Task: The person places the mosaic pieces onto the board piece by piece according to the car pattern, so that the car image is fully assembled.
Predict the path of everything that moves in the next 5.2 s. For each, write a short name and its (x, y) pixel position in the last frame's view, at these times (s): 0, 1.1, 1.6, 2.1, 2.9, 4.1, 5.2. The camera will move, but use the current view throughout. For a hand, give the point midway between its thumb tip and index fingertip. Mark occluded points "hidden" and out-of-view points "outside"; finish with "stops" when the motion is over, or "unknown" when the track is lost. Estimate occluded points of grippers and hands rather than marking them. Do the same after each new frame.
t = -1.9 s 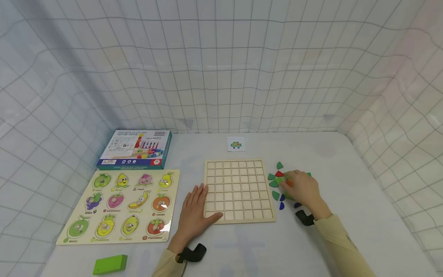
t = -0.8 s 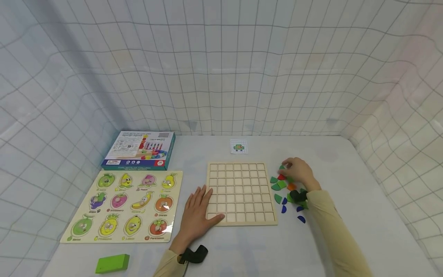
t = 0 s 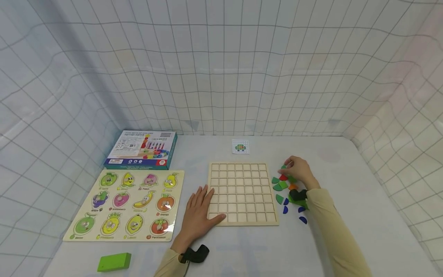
dark green quarter-circle tile: (284, 167) (269, 169) (240, 178) (232, 181) stops
right hand: (276, 169) (264, 169) (235, 177) (226, 179) (225, 180) (244, 181) (285, 179)

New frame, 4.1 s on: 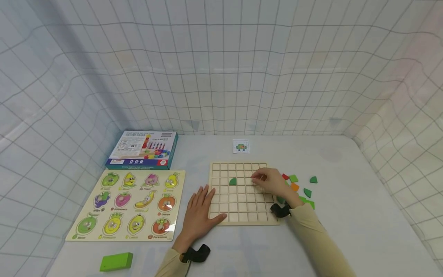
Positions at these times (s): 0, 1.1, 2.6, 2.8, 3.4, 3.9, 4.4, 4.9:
light green square tile: (293, 178) (293, 177) (294, 177) (295, 177) (281, 175) (253, 179) (242, 181) (241, 181)
right hand: (245, 180) (286, 178) (288, 178) (288, 178) (274, 176) (246, 180) (236, 179) (235, 179)

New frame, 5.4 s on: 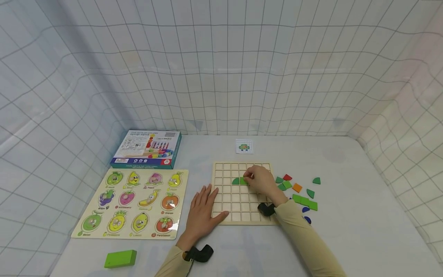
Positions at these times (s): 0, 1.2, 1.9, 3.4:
right hand: (237, 179) (251, 181) (301, 179) (310, 188)

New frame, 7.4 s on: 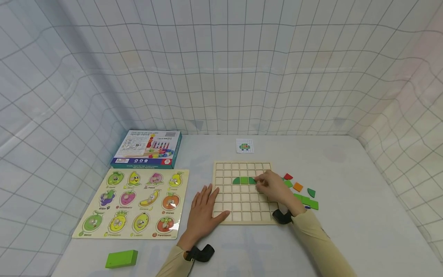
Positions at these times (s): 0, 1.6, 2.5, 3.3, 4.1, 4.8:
dark green quarter-circle tile: (311, 192) (311, 191) (312, 190) (312, 190) (313, 190) (303, 184)
right hand: (249, 184) (303, 192) (305, 192) (305, 192) (306, 193) (293, 186)

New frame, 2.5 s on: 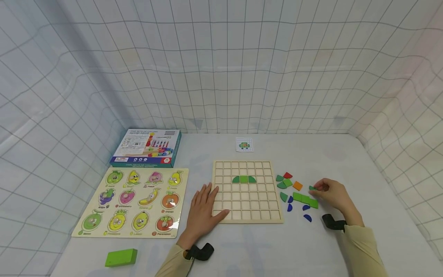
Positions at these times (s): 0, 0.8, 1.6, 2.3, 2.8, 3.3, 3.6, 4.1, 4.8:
dark green quarter-circle tile: (312, 189) (311, 189) (313, 189) (302, 183) (272, 188) (248, 191) (235, 189) (227, 188) (227, 188)
right hand: (305, 190) (304, 191) (306, 192) (293, 184) (263, 190) (241, 192) (230, 191) (222, 187) (220, 186)

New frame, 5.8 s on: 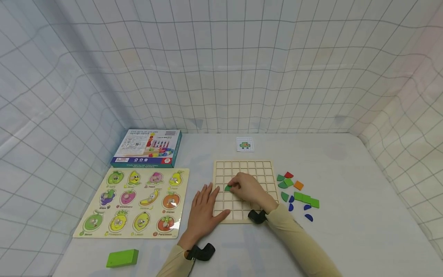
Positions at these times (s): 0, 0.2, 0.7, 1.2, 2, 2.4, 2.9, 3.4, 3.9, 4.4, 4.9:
light green square tile: (315, 203) (315, 203) (315, 203) (315, 203) (315, 202) (315, 202) (317, 203) (307, 194) (268, 186) (243, 185) (237, 187)
right hand: (222, 187) (228, 188) (270, 186) (300, 195) (305, 202) (307, 203) (308, 203) (297, 196) (260, 189) (237, 186) (231, 186)

